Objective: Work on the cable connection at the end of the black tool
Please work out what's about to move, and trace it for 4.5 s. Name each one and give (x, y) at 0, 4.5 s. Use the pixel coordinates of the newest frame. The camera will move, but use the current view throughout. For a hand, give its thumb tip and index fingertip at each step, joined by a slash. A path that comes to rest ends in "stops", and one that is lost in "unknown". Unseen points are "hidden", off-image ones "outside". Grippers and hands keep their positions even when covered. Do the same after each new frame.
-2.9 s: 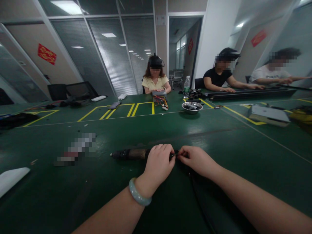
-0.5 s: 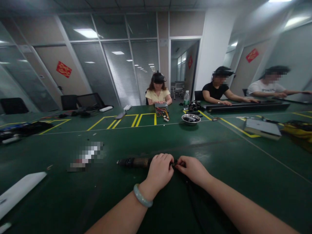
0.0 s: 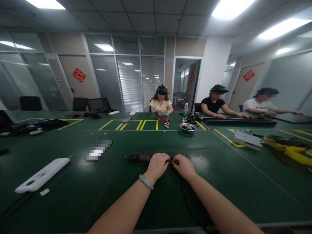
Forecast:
black corded electric screwdriver: (147, 159) (229, 159)
left hand: (156, 164)/(159, 163) (150, 172)/(145, 160)
right hand: (162, 164)/(162, 165) (225, 173)/(229, 169)

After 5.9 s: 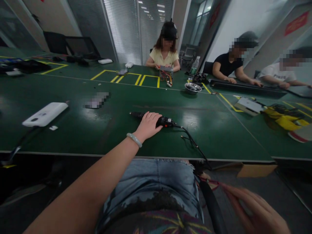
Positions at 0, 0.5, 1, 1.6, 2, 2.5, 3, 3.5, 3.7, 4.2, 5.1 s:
black corded electric screwdriver: (153, 120) (150, 118) (151, 117) (151, 114) (150, 115) (147, 115) (151, 109) (149, 110) stops
left hand: (150, 127)/(150, 118) (150, 126)/(150, 117) (154, 127)/(156, 117) (155, 120)/(158, 113) (159, 120)/(157, 114) (158, 118)/(158, 111) (158, 117)/(160, 113) (159, 116)/(160, 114) stops

